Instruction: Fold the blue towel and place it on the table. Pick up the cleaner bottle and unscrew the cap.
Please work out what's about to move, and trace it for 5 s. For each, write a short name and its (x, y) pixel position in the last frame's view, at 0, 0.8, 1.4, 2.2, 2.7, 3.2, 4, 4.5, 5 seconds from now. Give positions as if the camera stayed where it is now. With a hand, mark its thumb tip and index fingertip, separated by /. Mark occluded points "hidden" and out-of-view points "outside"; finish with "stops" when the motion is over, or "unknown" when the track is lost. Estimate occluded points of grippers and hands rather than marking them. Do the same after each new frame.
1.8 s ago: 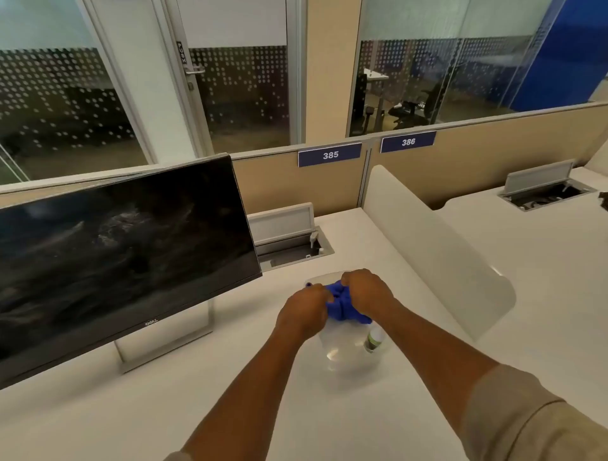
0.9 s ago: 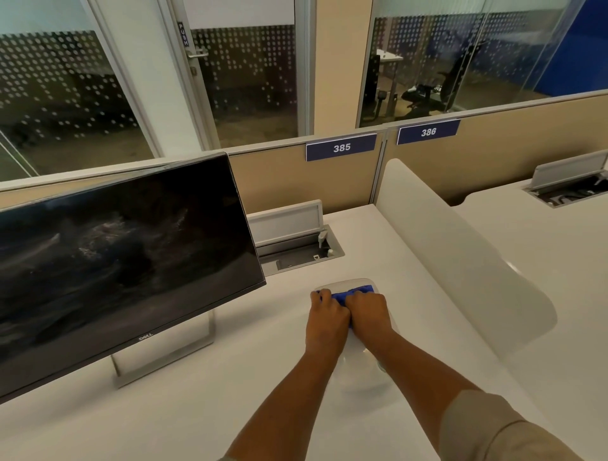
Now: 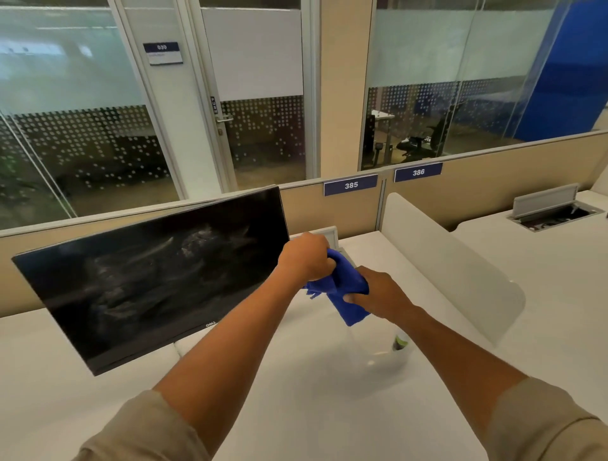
blue towel: (342, 287) (248, 417) (254, 401) (258, 405) stops
small white spray bottle: (401, 340) (401, 340) (401, 340) (401, 340) (401, 340) (405, 332) (406, 318) (350, 319) (296, 362)
small clear bottle cap: hidden hidden hidden hidden hidden hidden hidden (348, 298) (291, 344)
left hand: (327, 258)/(324, 260) (227, 414)/(220, 417) (240, 390)/(225, 371) (308, 360)/(312, 358) (369, 343)/(379, 333) (408, 332)/(410, 311) (407, 310)/(406, 309) (347, 303)/(346, 297) (300, 345)/(293, 345)
right hand: (343, 297)/(347, 280) (283, 383)/(285, 370) (282, 377)/(286, 354) (355, 366)/(353, 370) (413, 354)/(418, 361) (409, 341)/(414, 326) (395, 326)/(401, 313) (337, 324)/(344, 313) (285, 365)/(290, 348)

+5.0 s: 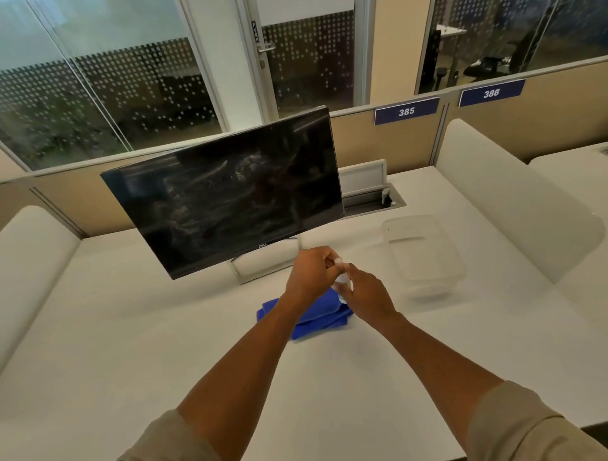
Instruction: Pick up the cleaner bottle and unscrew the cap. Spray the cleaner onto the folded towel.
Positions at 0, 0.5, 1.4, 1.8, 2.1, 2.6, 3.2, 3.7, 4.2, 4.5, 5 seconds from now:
blue towel: (309, 317) (309, 317) (309, 317) (309, 317) (309, 317) (309, 317) (309, 317) (303, 311) stops
small white spray bottle: (342, 279) (361, 291) (401, 307) (406, 306) (406, 302) (363, 292) (320, 287) (328, 287) (311, 304) (305, 305) (336, 295)
small clear bottle cap: (338, 261) (359, 279) (380, 301) (383, 303) stops
left hand: (347, 263)/(340, 263) (367, 280)/(361, 280) (381, 302)/(379, 295) (383, 305)/(381, 298) (383, 299)/(382, 284) (355, 308)/(356, 299) (322, 307)/(317, 293) (287, 313)/(288, 297) (277, 337)/(282, 319) (283, 343)/(285, 322) (286, 341)/(287, 325)
right hand: (332, 279)/(337, 267) (356, 296)/(360, 284) (394, 306)/(405, 299) (399, 306)/(410, 300) (397, 301)/(410, 292) (344, 293)/(364, 285) (303, 294)/(315, 277) (320, 293)/(318, 263) (304, 313)/(300, 291) (301, 315)/(294, 289) (333, 304)/(327, 282)

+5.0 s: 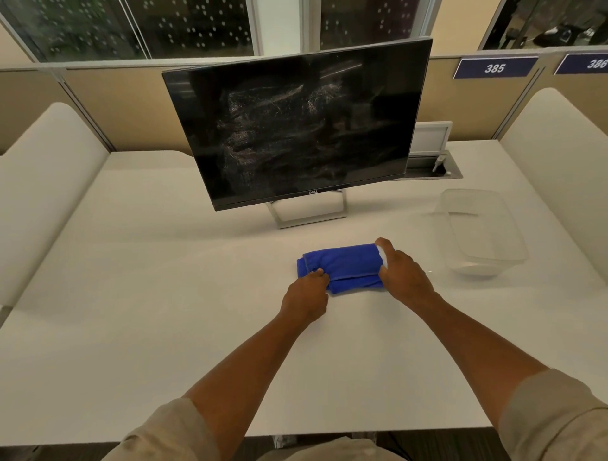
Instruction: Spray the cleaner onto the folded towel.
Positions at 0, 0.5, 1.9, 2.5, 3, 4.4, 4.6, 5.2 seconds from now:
small white spray bottle: (383, 257) (363, 261) (361, 255) (345, 282) (381, 270) (461, 271) (460, 272) (456, 279)
left hand: (327, 292)/(327, 277) (328, 292)/(327, 279) (324, 292)/(326, 277) (322, 295)/(326, 275) (325, 276)/(325, 277) (474, 265)/(470, 260) (477, 269)/(470, 263) (443, 274)/(442, 263)
right hand: (383, 265)/(379, 242) (361, 269)/(357, 245) (368, 265)/(365, 240) (349, 294)/(343, 263) (376, 280)/(390, 256) (455, 269)/(455, 258) (455, 272)/(458, 262) (456, 301)/(473, 301)

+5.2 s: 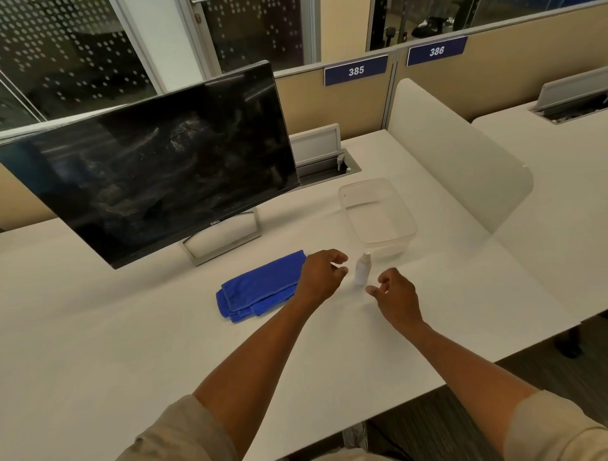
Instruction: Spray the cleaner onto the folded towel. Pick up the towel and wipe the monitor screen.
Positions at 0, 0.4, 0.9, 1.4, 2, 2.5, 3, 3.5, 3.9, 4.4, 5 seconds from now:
blue towel: (263, 285) (263, 285) (269, 284) (264, 289) (257, 282) (232, 240) (165, 220) (95, 174) (81, 170) (121, 214) (149, 263)
left hand: (345, 267)/(344, 257) (296, 269)/(300, 273) (278, 273)/(282, 265) (297, 290)/(293, 273) (272, 271)/(276, 267) (219, 222)/(217, 217) (136, 208)/(136, 192) outside (16, 168)/(6, 131) (19, 176)/(8, 130) outside/(12, 141)
right hand: (367, 288)/(380, 284) (318, 290)/(315, 291) (297, 266)/(301, 244) (297, 267)/(299, 256) (282, 254)/(290, 250) (223, 237)/(236, 195) (144, 209)/(145, 171) (77, 171)/(58, 120) (66, 172)/(34, 126) (112, 233)/(76, 201) (148, 277)/(127, 261)

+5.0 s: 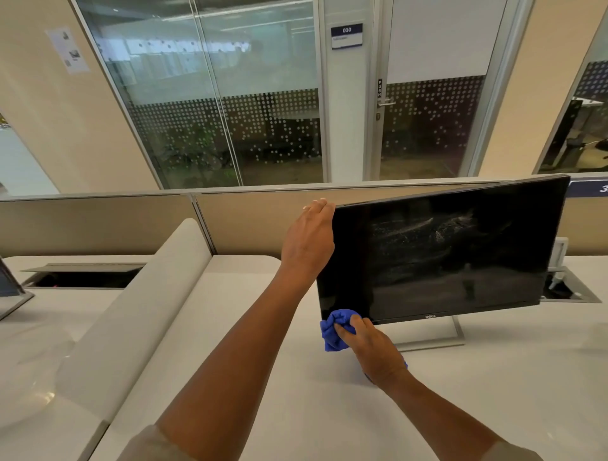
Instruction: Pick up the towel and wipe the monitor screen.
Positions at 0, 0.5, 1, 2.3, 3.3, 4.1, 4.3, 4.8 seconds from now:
blue towel: (340, 331) (348, 270) (373, 246) (426, 331) (343, 319) (473, 293) (416, 294) (349, 264)
right hand: (353, 352)/(340, 327) (353, 255)/(351, 235) (382, 224)/(378, 209) (439, 329)/(432, 318) (347, 316)/(344, 298) (476, 283)/(487, 261) (416, 285)/(422, 262) (345, 253)/(343, 234)

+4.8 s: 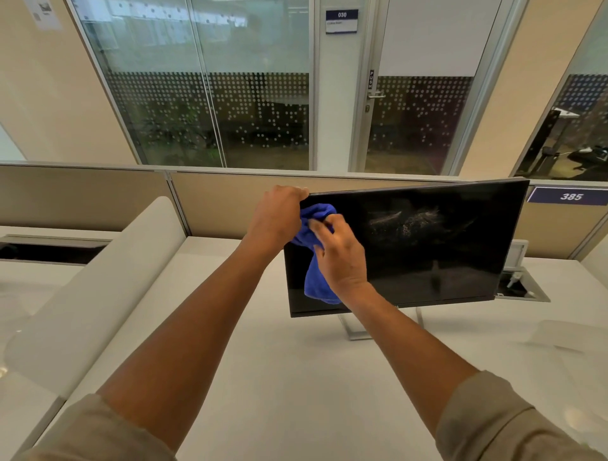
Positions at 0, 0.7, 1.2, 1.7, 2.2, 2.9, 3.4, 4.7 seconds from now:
blue towel: (317, 252) (363, 323) (331, 241) (340, 291) (423, 310) (333, 288) (418, 276) (446, 307)
left hand: (289, 212)/(302, 200) (292, 211)/(307, 199) (290, 212)/(306, 198) (293, 213)/(306, 196) (296, 209)/(307, 193) (299, 213)/(313, 192) (308, 213)/(317, 195) (305, 219)/(319, 198)
right hand: (315, 241)/(314, 222) (367, 314)/(362, 302) (347, 223)/(340, 212) (351, 281)/(348, 272) (438, 297)/(438, 290) (337, 281)/(334, 261) (432, 261)/(432, 248) (456, 294)/(450, 287)

